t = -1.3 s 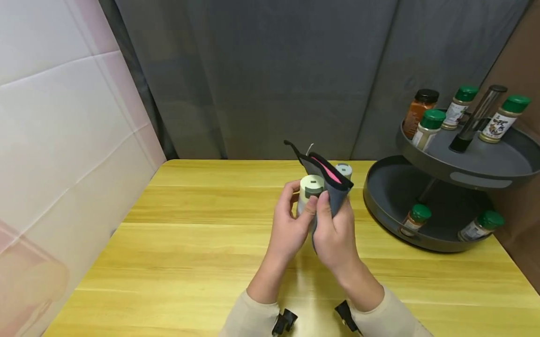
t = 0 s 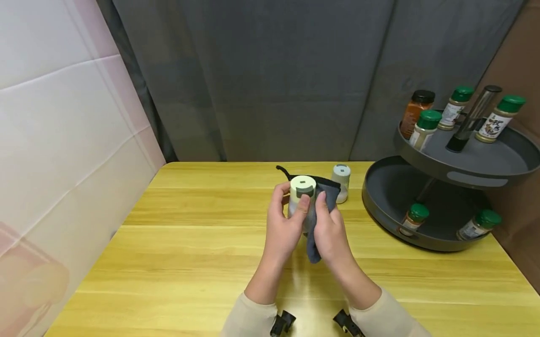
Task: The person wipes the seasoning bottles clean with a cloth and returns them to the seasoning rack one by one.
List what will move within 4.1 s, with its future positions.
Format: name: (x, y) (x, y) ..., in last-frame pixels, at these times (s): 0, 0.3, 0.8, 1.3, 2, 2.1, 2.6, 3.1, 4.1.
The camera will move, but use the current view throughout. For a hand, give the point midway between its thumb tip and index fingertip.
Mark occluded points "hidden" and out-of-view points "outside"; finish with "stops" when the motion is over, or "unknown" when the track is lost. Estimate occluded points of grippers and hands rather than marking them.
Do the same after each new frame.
gray and pink cleaning cloth: (322, 204) (325, 191) (322, 190) (321, 189) (327, 188) (327, 183) (321, 202) (321, 205) (312, 208)
right hand: (303, 191) (303, 189) (301, 189) (300, 187) (317, 179) (310, 180) (299, 190) (299, 193) (293, 196)

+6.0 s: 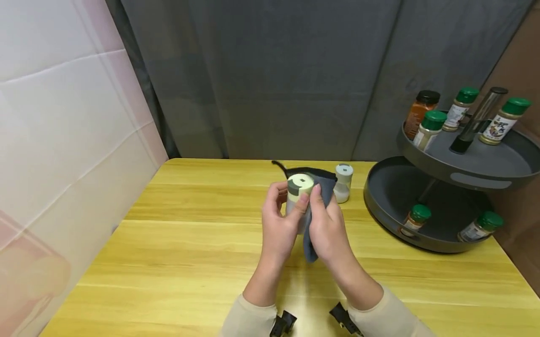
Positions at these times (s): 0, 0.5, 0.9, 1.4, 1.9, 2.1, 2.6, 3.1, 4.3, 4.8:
gray and pink cleaning cloth: (321, 198) (318, 203) (317, 204) (322, 196) (320, 189) (315, 204) (319, 200) (321, 195) (314, 208) (314, 199)

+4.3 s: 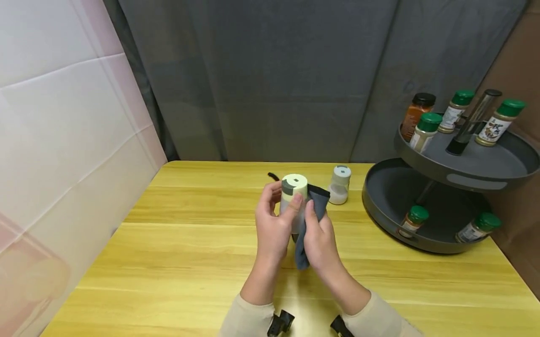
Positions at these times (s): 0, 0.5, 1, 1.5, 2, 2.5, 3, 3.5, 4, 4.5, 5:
gray and pink cleaning cloth: (312, 210) (312, 201) (315, 199) (311, 200) (308, 188) (314, 185) (312, 185) (315, 183) (317, 189) (311, 192) (309, 201)
right hand: (294, 196) (291, 192) (292, 193) (290, 193) (288, 183) (294, 179) (293, 177) (294, 175) (299, 176) (289, 180) (291, 189)

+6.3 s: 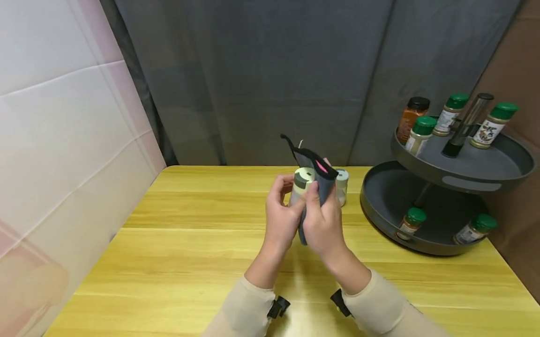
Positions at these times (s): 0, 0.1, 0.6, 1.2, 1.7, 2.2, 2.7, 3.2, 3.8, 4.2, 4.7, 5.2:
gray and pink cleaning cloth: (320, 183) (319, 190) (328, 189) (326, 184) (321, 191) (324, 203) (315, 204) (316, 206) (315, 203) (315, 193) (315, 185) (317, 185)
right hand: (303, 173) (299, 182) (320, 182) (306, 180) (302, 183) (306, 192) (297, 195) (297, 198) (297, 193) (294, 188) (296, 179) (296, 183)

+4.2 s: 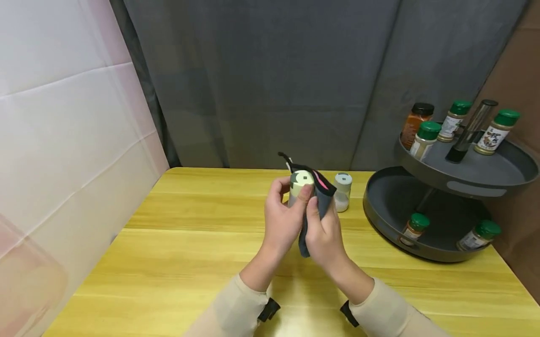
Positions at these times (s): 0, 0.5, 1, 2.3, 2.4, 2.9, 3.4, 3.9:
gray and pink cleaning cloth: (320, 196) (320, 187) (322, 187) (316, 208) (321, 206) (326, 183) (328, 184) (327, 190)
left hand: (294, 184) (294, 183) (297, 185) (283, 174) (283, 174) (304, 178) stops
right hand: (299, 190) (300, 181) (301, 185) (301, 195) (306, 194) (308, 169) (308, 174) (306, 182)

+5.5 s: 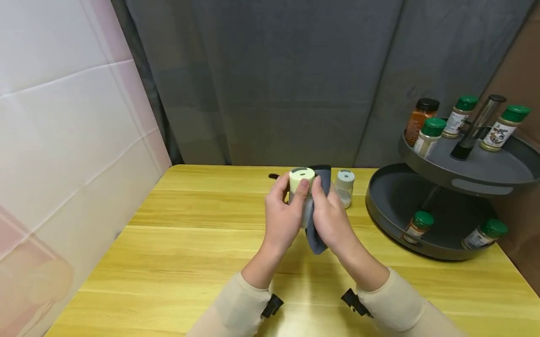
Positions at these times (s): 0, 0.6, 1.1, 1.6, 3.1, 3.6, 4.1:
gray and pink cleaning cloth: (317, 203) (323, 182) (324, 183) (323, 185) (314, 228) (320, 179) (322, 185)
right hand: (299, 182) (302, 171) (302, 173) (303, 172) (302, 198) (307, 171) (306, 173)

